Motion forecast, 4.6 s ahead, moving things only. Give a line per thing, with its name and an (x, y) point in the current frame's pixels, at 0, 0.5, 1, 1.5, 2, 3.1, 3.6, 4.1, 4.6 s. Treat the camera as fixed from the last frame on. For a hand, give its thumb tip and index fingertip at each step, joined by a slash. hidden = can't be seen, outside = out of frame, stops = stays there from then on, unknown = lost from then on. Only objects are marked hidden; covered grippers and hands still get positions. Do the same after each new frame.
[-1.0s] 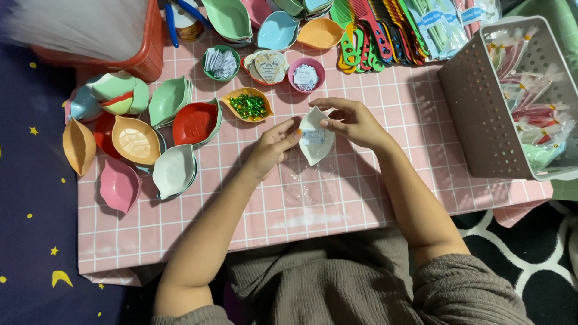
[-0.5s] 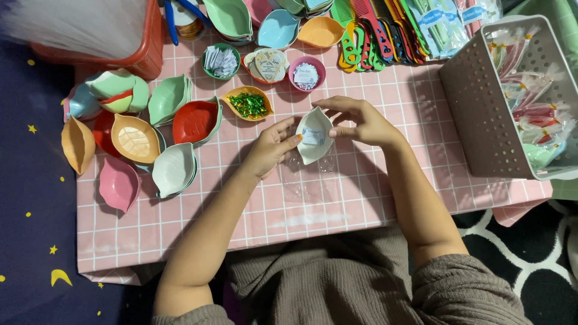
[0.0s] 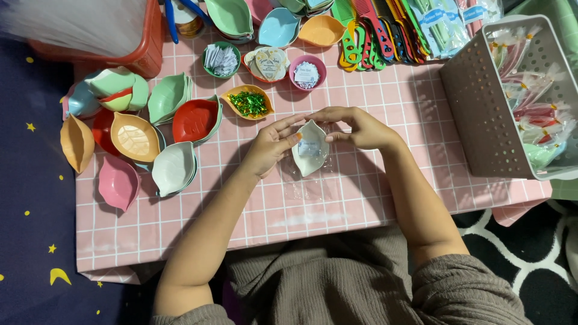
white leaf-shaped dish with label: (310, 148) (307, 151) (301, 158) (295, 162) (293, 165) (296, 162) (293, 153) (299, 154) (293, 161)
clear plastic bag: (307, 164) (306, 163) (300, 163) (294, 163) (294, 160) (299, 151) (295, 145) (298, 150) (293, 157)
left hand: (304, 135)/(304, 115) (298, 128)/(293, 126) (298, 128)/(292, 124) (293, 122)/(287, 122) (290, 121)/(285, 123) (305, 140)/(303, 119) (298, 121)/(298, 114) (300, 126)/(296, 115) (301, 126)/(299, 126)
right hand: (323, 141)/(307, 117) (316, 135)/(305, 122) (304, 136)/(299, 131) (306, 128)/(304, 129) (300, 148)/(300, 137) (315, 127)/(324, 129) (304, 120)/(301, 102) (308, 119)/(301, 127) (300, 133)/(294, 129)

